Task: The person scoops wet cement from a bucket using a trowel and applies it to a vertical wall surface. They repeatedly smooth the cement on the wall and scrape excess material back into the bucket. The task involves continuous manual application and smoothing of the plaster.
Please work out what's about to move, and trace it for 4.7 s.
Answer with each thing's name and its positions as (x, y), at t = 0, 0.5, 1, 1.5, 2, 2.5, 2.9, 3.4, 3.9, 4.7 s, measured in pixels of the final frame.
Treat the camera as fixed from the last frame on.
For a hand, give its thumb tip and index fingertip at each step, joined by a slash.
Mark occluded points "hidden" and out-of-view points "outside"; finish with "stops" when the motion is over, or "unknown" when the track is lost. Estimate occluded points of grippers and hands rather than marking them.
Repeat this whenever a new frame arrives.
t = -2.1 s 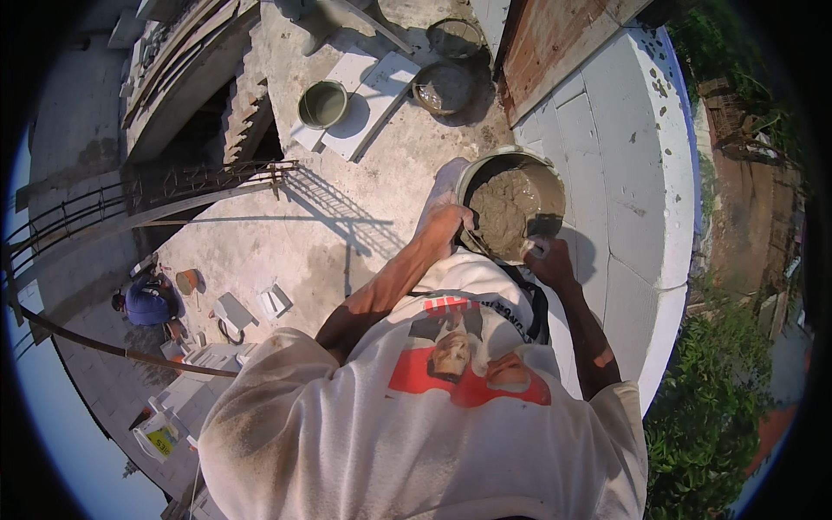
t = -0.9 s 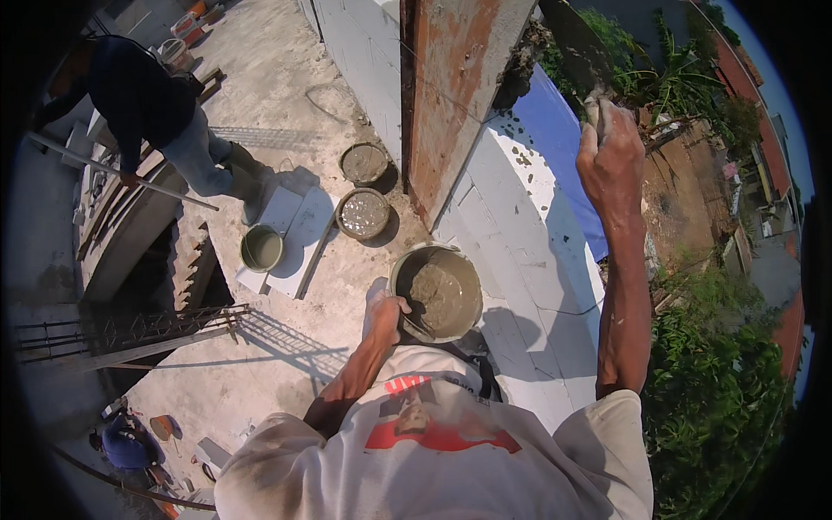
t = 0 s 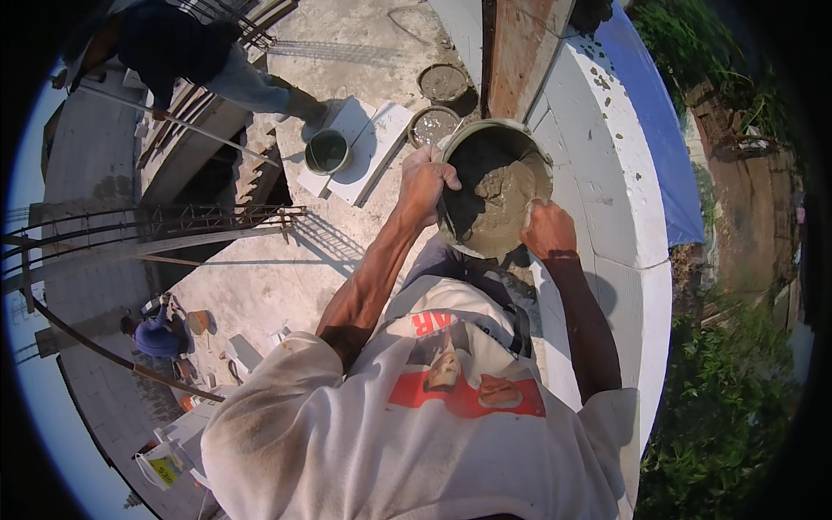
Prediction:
green cement bucket: (494, 188) (483, 182) (487, 167) (463, 196) (460, 197) (496, 181) (497, 172) (498, 162) (474, 169) (425, 188)
trowel with wooden handle: (530, 205) (488, 211) (495, 202) (665, 117) (652, 37) (532, 209) (509, 214) (500, 204) (592, 152) (635, 87)
left hand: (454, 180)/(444, 167) (447, 168)/(435, 155) (440, 166)/(438, 151) (431, 197)/(424, 187) (431, 197)/(417, 188) (466, 169)/(456, 155) (462, 152)/(457, 135) (461, 136)/(466, 128) (440, 153)/(434, 157) (396, 185)/(391, 187)
right hand: (531, 221)/(536, 209) (497, 232)/(504, 217) (509, 241)/(511, 235) (699, 183)/(695, 198) (646, 91)/(656, 77) (532, 232)/(538, 227) (515, 233)/(522, 226) (509, 235)/(515, 229) (632, 217)/(622, 224) (652, 127)/(648, 142)

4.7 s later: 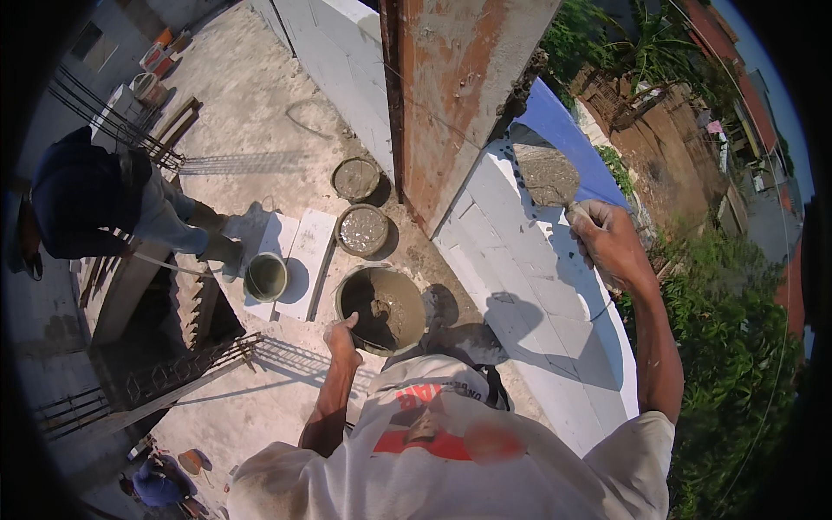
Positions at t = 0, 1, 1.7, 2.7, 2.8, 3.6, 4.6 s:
green cement bucket: (381, 309) (386, 313) (370, 318) (378, 315) (377, 316) (392, 323) (397, 321)
trowel with wooden handle: (553, 182) (525, 91) (526, 142) (550, 146) (538, 157) (534, 176) (526, 111)
left hand: (354, 315)/(350, 317) (357, 313)/(354, 313) (344, 322)/(341, 322) (351, 320)/(349, 315) (350, 322)/(348, 317) (365, 334)/(365, 331) (373, 334)/(370, 332)
right hand: (573, 217)/(571, 228) (543, 125)/(556, 132) (570, 168)/(567, 163) (580, 200)/(579, 185) (568, 200)/(569, 188) (542, 187)/(539, 199) (539, 161)/(536, 140)

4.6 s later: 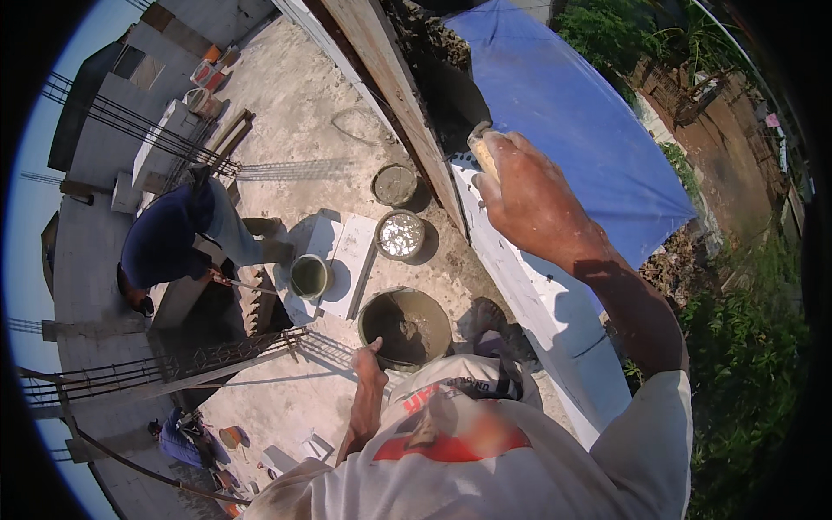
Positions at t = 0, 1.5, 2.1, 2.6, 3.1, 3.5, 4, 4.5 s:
green cement bucket: (404, 329) (410, 320) (412, 301) (411, 298) (406, 303) (411, 291) (414, 280) (393, 318)
trowel with wooden handle: (468, 117) (477, 150) (530, 207) (463, 293) (427, 318) (424, 317) (488, 258) (532, 4)
left hand: (378, 339)/(378, 336) (388, 328)/(380, 332) (390, 307)/(383, 303) (386, 294)/(373, 286) (373, 295)/(356, 286) (372, 286)/(367, 277) (369, 279)/(372, 269) (355, 323)/(355, 319)
right hand: (486, 174)/(490, 148) (491, 188)/(495, 172) (511, 287)/(524, 270) (464, 322)/(470, 304) (435, 336)/(446, 318) (444, 347)/(456, 327) (544, 318)/(547, 308) (597, 38)/(609, 52)

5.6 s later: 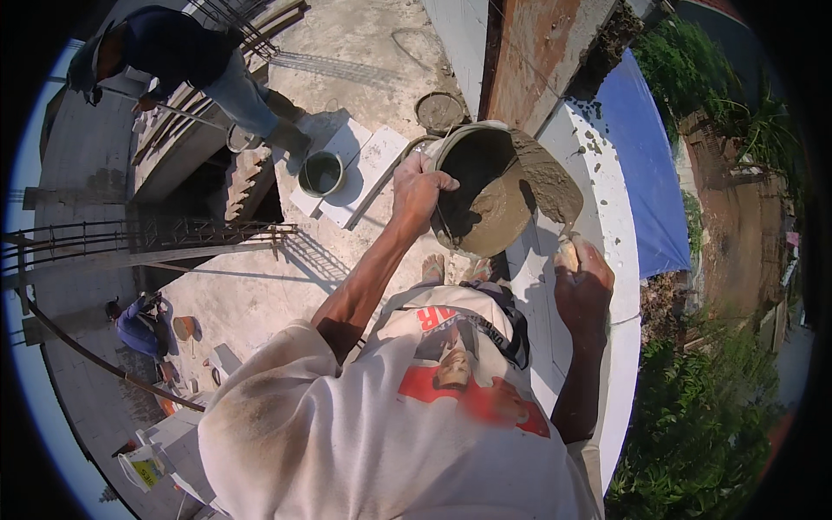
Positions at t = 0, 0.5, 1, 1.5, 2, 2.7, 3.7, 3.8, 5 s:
green cement bucket: (481, 190) (475, 192) (468, 185) (480, 186) (484, 189) (438, 219) (494, 169) (492, 169) (477, 175)
trowel with wooden handle: (554, 194) (498, 202) (488, 225) (477, 229) (530, 206) (712, 41) (553, 176) (537, 184) (468, 219)
left hand: (450, 181)/(432, 175) (435, 180)/(416, 167) (425, 189)/(401, 173) (437, 167)/(419, 163) (434, 168)/(438, 168) (402, 213)/(392, 217) (451, 166)/(429, 156) (452, 165)/(430, 154) (416, 185)/(391, 172)
right hand: (562, 260)/(574, 237) (510, 243)/(513, 231) (500, 246)/(505, 243) (492, 263)/(499, 251) (562, 270)/(559, 271) (745, 89)/(744, 105) (566, 239)/(577, 218) (554, 241)/(563, 220) (484, 243)/(490, 236)

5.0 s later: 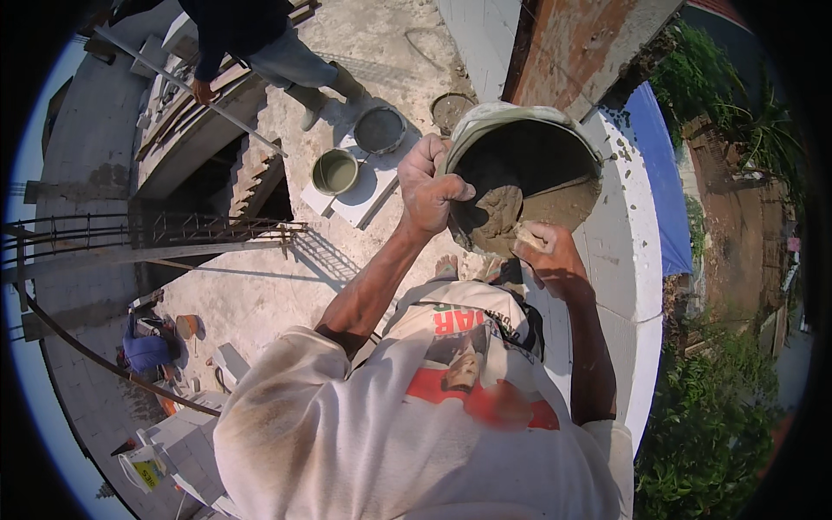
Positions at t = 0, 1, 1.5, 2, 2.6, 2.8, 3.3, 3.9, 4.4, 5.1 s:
green cement bucket: (523, 178) (503, 182) (448, 226) (481, 202) (524, 169) (528, 174) (507, 159) (519, 175) (527, 164) (438, 221)
trowel with wooden handle: (502, 221) (669, 165) (705, 30) outside (562, 184) (539, 177) (531, 201) (492, 217) (546, 193) (725, 58)
left hand: (463, 186)/(438, 171) (452, 170)/(452, 162) (412, 217)/(400, 230) (442, 209)/(428, 202) (478, 161)/(460, 145) (477, 157)/(463, 140) (469, 184)/(445, 170) (469, 171)/(439, 160) (462, 146)/(462, 140) (394, 216)/(381, 230)
right hand: (518, 245)/(522, 238) (706, 238)/(694, 235) (737, 71)/(732, 83) (671, 7)/(668, 14) (573, 236)/(581, 214) (544, 226)/(545, 203) (526, 229)/(533, 212) (507, 244)/(505, 247) (586, 270)/(580, 273) (744, 94)/(734, 100)

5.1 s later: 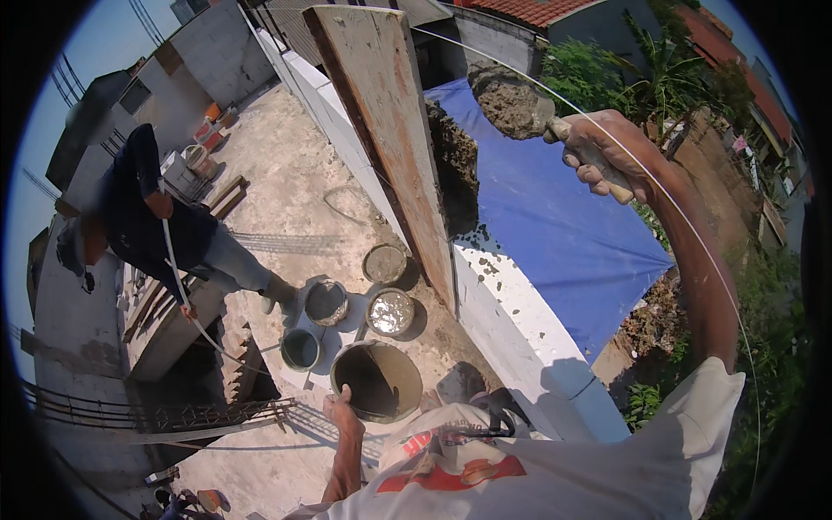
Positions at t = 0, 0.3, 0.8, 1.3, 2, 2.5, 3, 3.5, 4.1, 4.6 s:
green cement bucket: (377, 381) (383, 372) (403, 326) (412, 331) (392, 328) (377, 322) (396, 337) (398, 313) (364, 375) (376, 362)
trowel with wooden handle: (525, 112) (431, 81) (482, 112) (448, 316) (428, 318) (433, 357) (400, 359) (400, 344) (495, 104) (491, 104)
left hand: (340, 389)/(333, 403) (354, 383)/(344, 392) (369, 343)/(351, 344) (369, 331)/(350, 323) (356, 335)/(336, 331) (361, 365)/(336, 362) (360, 345)/(339, 345) (344, 319)/(345, 323) (340, 376)/(333, 385) (336, 373)/(326, 378)
right hand: (560, 133)/(554, 147) (440, 101)/(449, 111) (489, 147)/(479, 147) (461, 365)/(459, 340) (452, 362)/(442, 339) (438, 365)/(440, 349) (421, 388)/(419, 383) (449, 394)/(439, 386) (539, 133)/(523, 134) (480, 156)/(482, 147)

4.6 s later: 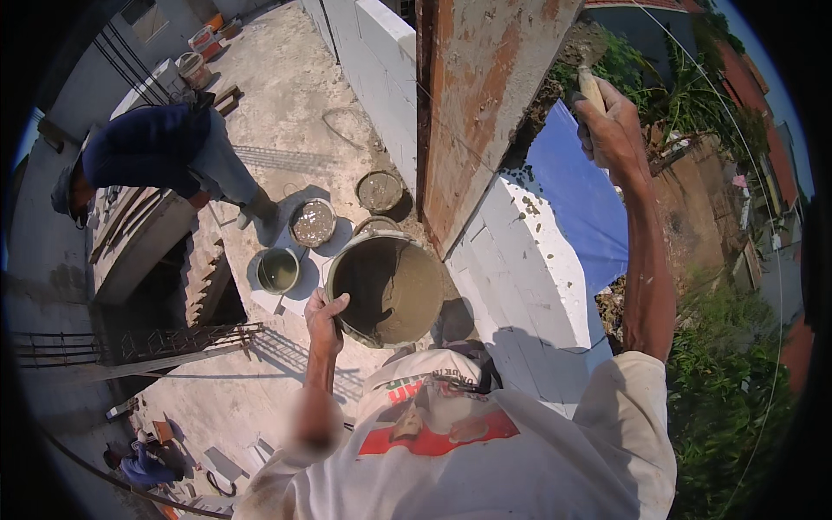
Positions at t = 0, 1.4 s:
green cement bucket: (385, 289) (575, 237)
trowel with wooden handle: (584, 58) (666, 309)
left hand: (339, 297)/(325, 302) (583, 178)/(581, 175)
right hand: (564, 99)/(559, 92) (649, 315)/(651, 312)

